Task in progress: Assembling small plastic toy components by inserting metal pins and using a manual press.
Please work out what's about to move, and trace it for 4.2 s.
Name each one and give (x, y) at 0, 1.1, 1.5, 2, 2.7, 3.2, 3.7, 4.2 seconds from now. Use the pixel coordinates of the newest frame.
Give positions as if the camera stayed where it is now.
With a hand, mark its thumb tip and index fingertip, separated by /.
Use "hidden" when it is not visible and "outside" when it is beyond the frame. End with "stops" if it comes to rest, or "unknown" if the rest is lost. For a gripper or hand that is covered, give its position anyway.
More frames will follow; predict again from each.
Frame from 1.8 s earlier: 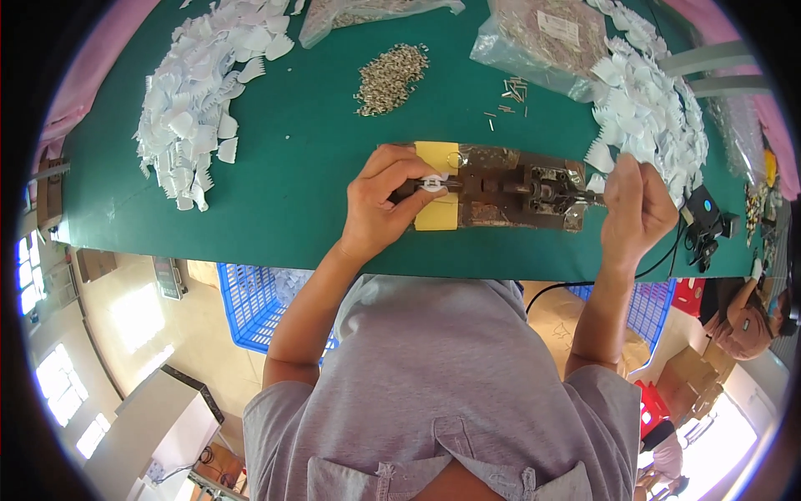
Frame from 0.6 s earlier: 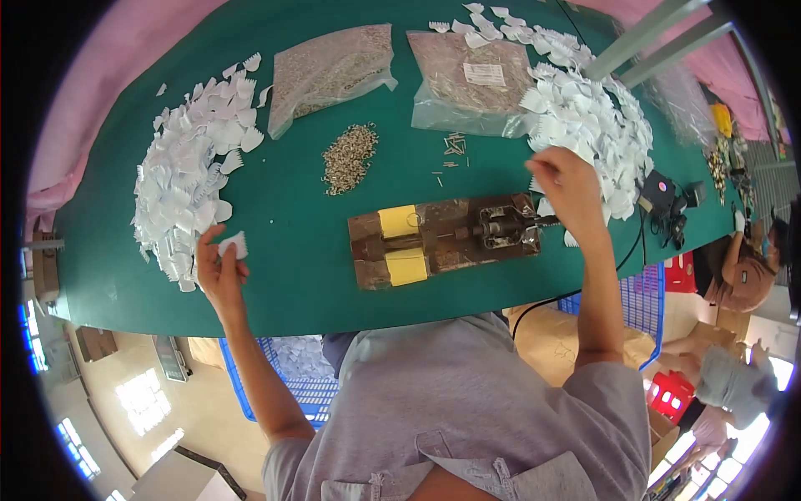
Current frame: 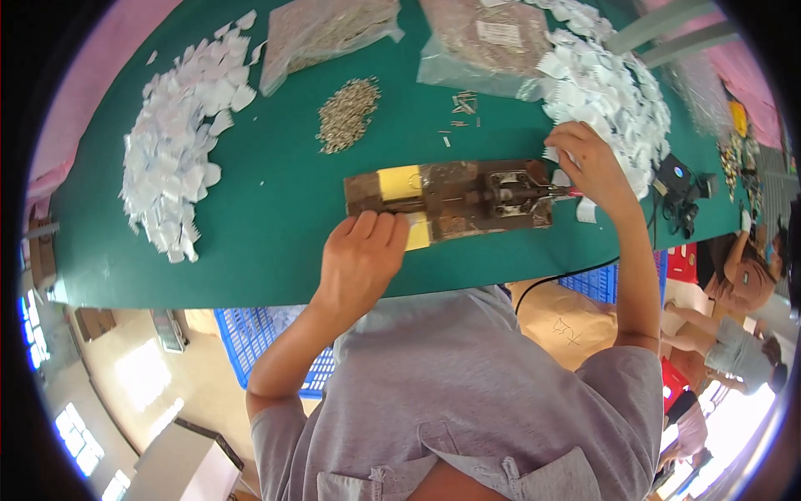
white toothed clip half: hidden (405, 179) (400, 155) (397, 195) (403, 203) stops
white toothed clip half: hidden (391, 191) (367, 112) stops
thin metal pin: hidden hidden hidden hidden hidden hidden (431, 145) (452, 136)
left hand: (385, 247)/(394, 226) (401, 224)/(371, 183) (403, 225)/(376, 189) (404, 223)/(372, 174) (397, 225)/(390, 195) (403, 223)/(391, 203) stops
right hand: (567, 161)/(551, 143) (411, 190)/(390, 175) (403, 154)/(384, 127) (410, 190)/(407, 176) (416, 219)/(416, 208) (415, 202)/(416, 191) (420, 185)/(420, 179) (461, 138)/(462, 134)

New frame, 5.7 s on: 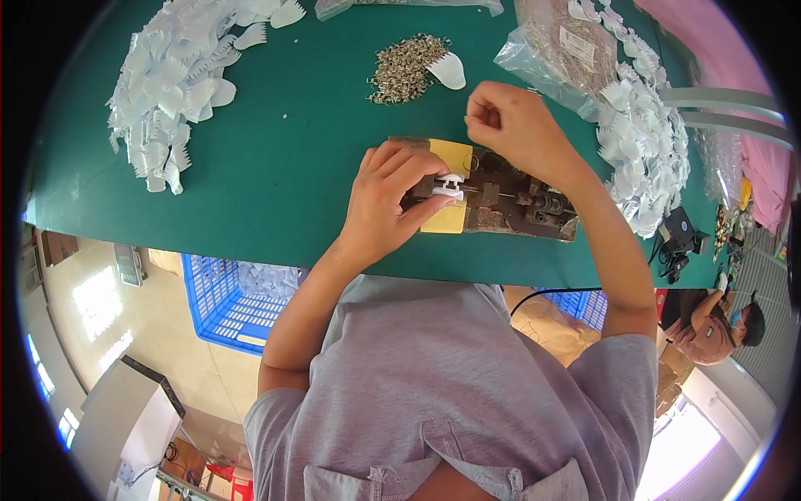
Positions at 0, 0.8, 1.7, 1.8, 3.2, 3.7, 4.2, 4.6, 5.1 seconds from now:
red-handled press lever: (594, 215) (594, 215) (594, 215) (594, 215) (594, 215) (594, 215) (594, 215) (606, 219) (620, 224)
small metal spring: hidden hidden (413, 101) (413, 101) (460, 178) (457, 182) (451, 184) stops
right hand: (471, 126)/(474, 116) (475, 195)/(479, 188) (417, 103)/(416, 94) (419, 102)/(420, 95) (466, 177)/(470, 176) (463, 187)/(467, 182) (461, 182)/(472, 174) (551, 171)/(552, 161) (656, 202)/(639, 198)

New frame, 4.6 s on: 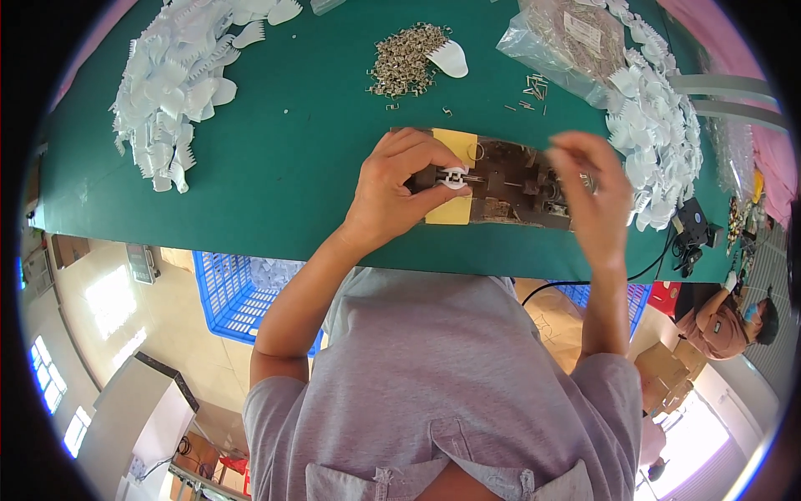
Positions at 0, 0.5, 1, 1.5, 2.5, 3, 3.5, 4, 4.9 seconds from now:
white toothed clip half: (449, 59) (449, 59) (449, 59) (449, 59) (449, 59) (449, 59) (480, 67) (452, 156) (452, 165)
white toothed clip half: hidden hidden hidden hidden hidden (161, 173) (283, 167) (453, 184) (453, 182)
red-handled press lever: (617, 210) (632, 215) (621, 208) (614, 210) (614, 203) (612, 204) stops
left hand: (457, 189)/(454, 167) (459, 184)/(450, 165) (448, 181)/(448, 166) (451, 184)/(449, 167) (223, 270)/(204, 242) (170, 191)/(169, 170) (437, 205)/(462, 188) (439, 184)/(437, 150) (444, 187)/(431, 151)
right hand: (560, 160)/(561, 149) (669, 193)/(652, 189) (692, 193)/(671, 209) (680, 190)/(647, 213) (667, 190)/(658, 203) (558, 116)/(562, 99) (478, 72)/(484, 62) (460, 147)/(452, 138) (467, 167)/(465, 162)

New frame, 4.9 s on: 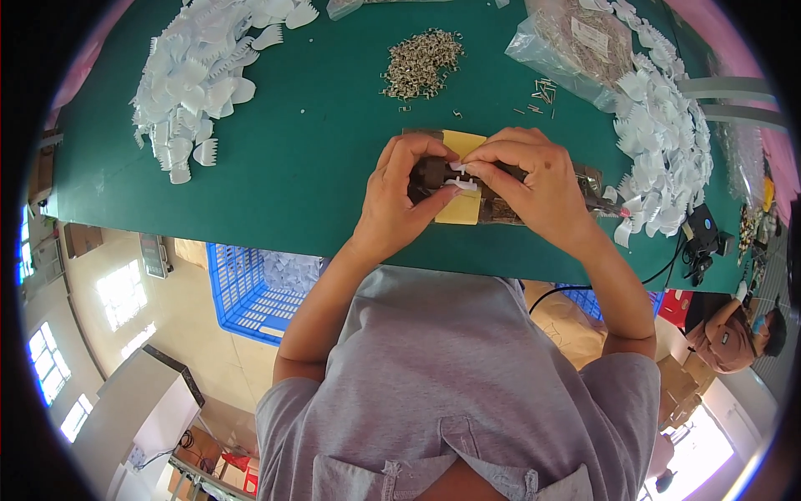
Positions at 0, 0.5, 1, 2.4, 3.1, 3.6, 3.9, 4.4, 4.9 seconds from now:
small metal spring: (457, 114) (457, 114) (460, 111) (464, 175) stops
left hand: (453, 189)/(440, 154) (450, 191)/(450, 160) (453, 190)/(453, 164) (455, 191)/(457, 167) (454, 190)/(458, 168) (462, 194)/(455, 169) (459, 192)/(456, 169) (458, 191)/(452, 182) (458, 190)/(449, 166)
right hand: (474, 168)/(472, 164) (478, 125)/(476, 121) (470, 112)/(471, 109) (478, 176)/(479, 171) (468, 180)/(480, 172) (468, 177)/(478, 171) (469, 174)/(479, 169) (472, 178)/(470, 169) (474, 178)/(467, 170)

